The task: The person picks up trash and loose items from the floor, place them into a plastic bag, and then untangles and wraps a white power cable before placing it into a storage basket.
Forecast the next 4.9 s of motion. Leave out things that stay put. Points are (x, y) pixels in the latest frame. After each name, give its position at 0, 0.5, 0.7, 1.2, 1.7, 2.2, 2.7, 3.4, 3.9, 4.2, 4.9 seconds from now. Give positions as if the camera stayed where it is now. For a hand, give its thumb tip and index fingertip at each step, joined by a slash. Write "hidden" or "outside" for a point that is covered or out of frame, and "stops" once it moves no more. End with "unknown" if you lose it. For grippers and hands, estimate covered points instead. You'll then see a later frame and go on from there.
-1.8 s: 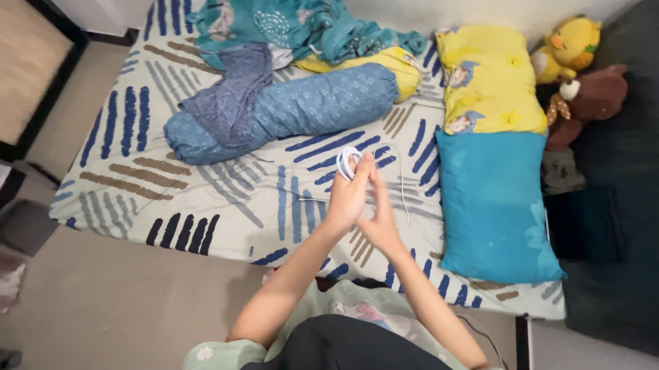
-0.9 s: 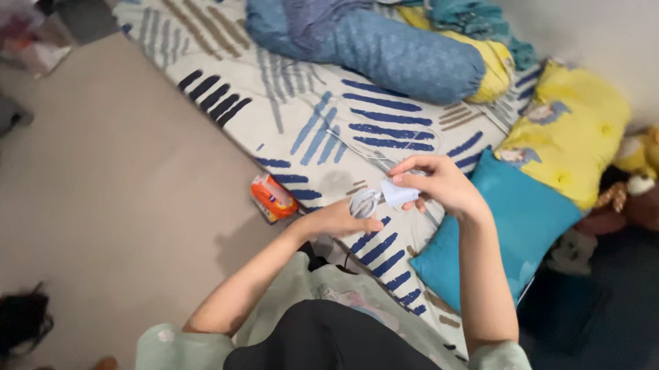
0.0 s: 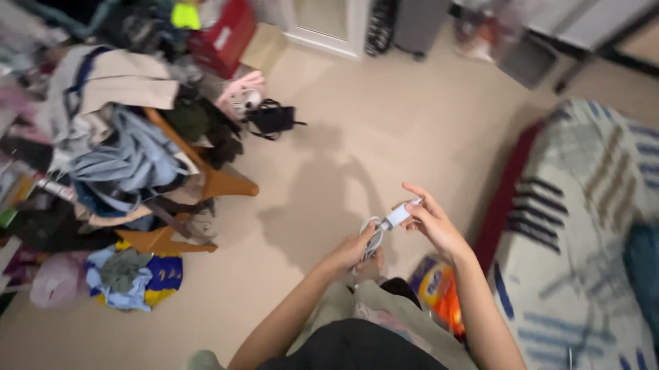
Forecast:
pale blue charger with coiled cable: (385, 225) (302, 88) (263, 57) (144, 37) (116, 4) (145, 20) (160, 36) (159, 17) (270, 45) (372, 51) (504, 115)
black grid-pattern storage basket: hidden hidden (138, 32) (138, 32) (138, 32) (138, 32) (137, 38) (151, 32) (237, 51) (290, 92) (404, 204)
white USB cable: hidden hidden hidden hidden hidden hidden hidden hidden (260, 41) (300, 82) (378, 183)
left hand: (374, 224)/(381, 257) (310, 94)/(320, 97) (272, 60)/(284, 66) (149, 33)/(160, 36) (124, 1)/(139, 2) (149, 14)/(157, 11) (161, 28)/(171, 25) (163, 10)/(170, 6) (273, 32)/(273, 32) (371, 38)/(364, 46) (496, 105)/(482, 115)
right hand: (410, 204)/(404, 185) (379, 72)/(370, 76) (357, 44)/(350, 52) outside outside/(175, 2) (147, 27)/(157, 42) (147, 39)/(145, 48) (176, 25)/(175, 31) (243, 34)/(248, 45) (283, 78)/(285, 87) (368, 200)/(370, 205)

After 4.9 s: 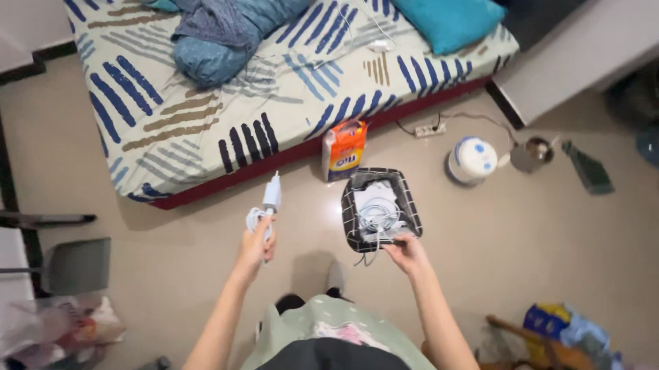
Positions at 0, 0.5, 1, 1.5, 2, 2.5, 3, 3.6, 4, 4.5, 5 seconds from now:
pale blue charger with coiled cable: (267, 206) (245, 139) (273, 89) (310, 103) (317, 104) (312, 47) hidden hidden hidden hidden hidden
black grid-pattern storage basket: (379, 209) (339, 117) (308, 91) (309, 86) stops
white USB cable: (373, 245) (339, 151) (315, 120) (324, 127) (338, 76) (336, 43) (336, 19) outside outside outside (241, 8)
left hand: (267, 218)/(277, 221) (245, 146)/(252, 155) (272, 91)/(274, 100) (310, 104)/(306, 106) (309, 108)/(312, 94) (318, 57)/(314, 34) (300, 23)/(303, 34) (260, 8)/(268, 18) outside/(265, 1) outside outside
right hand: (395, 236)/(395, 232) (354, 140)/(353, 140) (327, 113)/(325, 114) (324, 137)/(333, 131) (348, 80)/(345, 86) (354, 35)/(343, 34) (384, 2)/(375, 9) (267, 4)/outside (297, 1)/outside outside (267, 11)/(268, 14)

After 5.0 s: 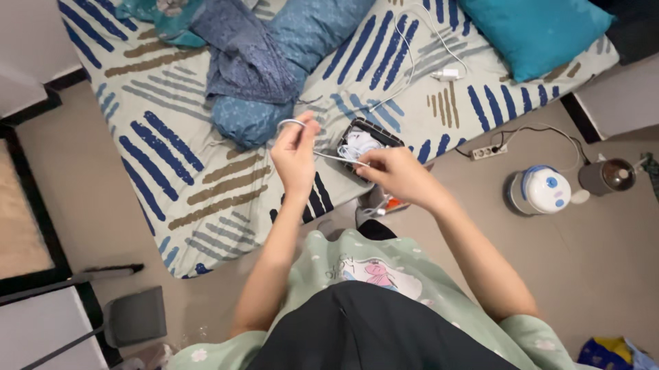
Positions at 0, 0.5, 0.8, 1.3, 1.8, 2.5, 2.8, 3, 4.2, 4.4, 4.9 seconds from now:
white USB cable: (322, 154) (361, 162) (359, 171) (341, 159) (339, 166) (326, 165) (305, 181) (305, 189) (333, 165) (353, 187) (372, 173)
left hand: (312, 124)/(311, 114) (360, 179)/(363, 185) (332, 151)/(325, 178) (324, 143)/(329, 161) (311, 141)/(310, 159) (285, 139)/(297, 143) (277, 146)/(285, 128) (293, 150)/(301, 134) (348, 168)/(353, 177) (351, 173)/(362, 188) (368, 186)/(375, 189)
right hand: (363, 172)/(361, 168) (376, 161)/(370, 151) (359, 149)/(351, 148) (367, 151)/(360, 146) (355, 172)/(345, 167) (349, 202)/(346, 192) (339, 218)/(335, 209) (337, 216)/(335, 207) (348, 194)/(344, 189) (353, 199)/(352, 190) (371, 182)/(371, 177)

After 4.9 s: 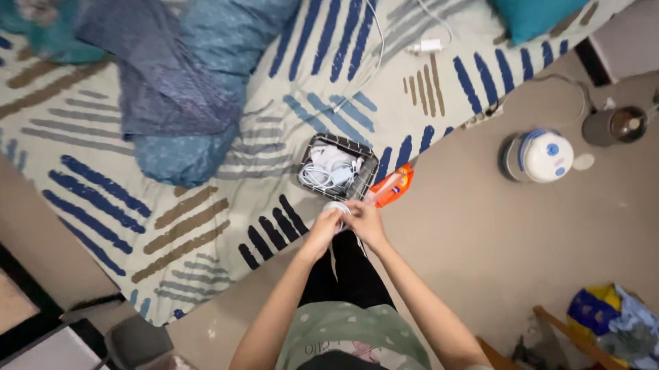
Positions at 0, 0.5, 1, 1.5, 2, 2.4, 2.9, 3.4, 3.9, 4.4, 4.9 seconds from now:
white USB cable: (338, 212) (322, 155) (318, 154) (324, 151) (329, 148) (329, 148) (329, 148) hidden hidden hidden hidden
white charger with cable: (428, 46) (428, 46) (428, 46) (428, 46) (428, 46) (428, 46) (417, 44) (436, 18) (239, 213) (131, 311) (116, 316)
left hand: (339, 213)/(347, 214) (304, 171)/(293, 156) (311, 172)/(311, 158) (314, 176)/(311, 163) (319, 157)/(321, 150) (321, 115)/(323, 107) (338, 118)/(335, 107) (236, 133)/(245, 107) (116, 332)/(111, 311) (170, 356)/(152, 357) (6, 340)/(26, 356)
right hand: (341, 214)/(340, 206) (329, 162)/(335, 155) (325, 157)/(330, 152) (331, 160)/(333, 154) (367, 143)/(362, 142) (411, 81)/(415, 66) (420, 69)/(410, 57) (449, 35)/(454, 23) (276, 177)/(277, 169) (167, 297)/(134, 283) (198, 313)/(191, 296)

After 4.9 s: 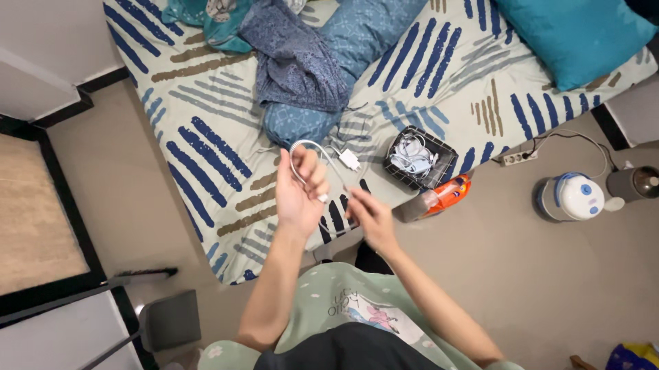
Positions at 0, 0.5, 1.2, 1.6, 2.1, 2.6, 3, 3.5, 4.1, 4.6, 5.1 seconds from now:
white charger with cable: (332, 164) (327, 187) (349, 200) (349, 194) (348, 193) (348, 196) (348, 188) (359, 187) stops
left hand: (283, 148)/(301, 156) (283, 146)/(299, 133) (372, 230)/(362, 242) (332, 183)/(322, 210) (337, 179)/(349, 209) (344, 182)/(358, 194) (338, 169)/(350, 169) (339, 182)/(346, 190) (357, 196)/(358, 200) (343, 191)/(351, 202) (339, 202)/(332, 192)
right hand: (351, 203)/(347, 190) (353, 217)/(351, 204) (373, 225)/(372, 214) (362, 196)/(349, 190) (372, 196)/(367, 184) (371, 196)/(372, 179) (352, 223)/(365, 197) (374, 207)/(366, 199) (375, 189)/(394, 173) (375, 199)/(391, 172) (401, 202)/(412, 189)

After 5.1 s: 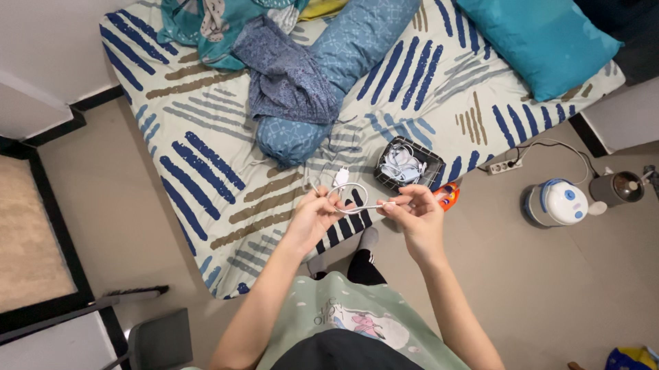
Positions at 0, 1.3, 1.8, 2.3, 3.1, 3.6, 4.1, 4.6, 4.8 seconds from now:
white charger with cable: (348, 194) (345, 212) (340, 197) (333, 194) (336, 207) (356, 215) (316, 189) (359, 232) (365, 229)
left hand: (331, 206)/(325, 196) (332, 200)/(338, 214) (320, 182)/(325, 201) (304, 175)/(320, 181) (326, 213)/(328, 210) (338, 204)/(322, 233) (293, 157)/(302, 158) (352, 221)/(353, 241) (356, 230)/(341, 249)
right hand: (391, 204)/(401, 191) (348, 202)/(340, 194) (359, 200)/(355, 188) (344, 224)/(343, 203) (361, 201)/(360, 193) (373, 204)/(368, 202) (333, 205)/(331, 197) (364, 230)/(362, 227) (386, 218)/(384, 216)

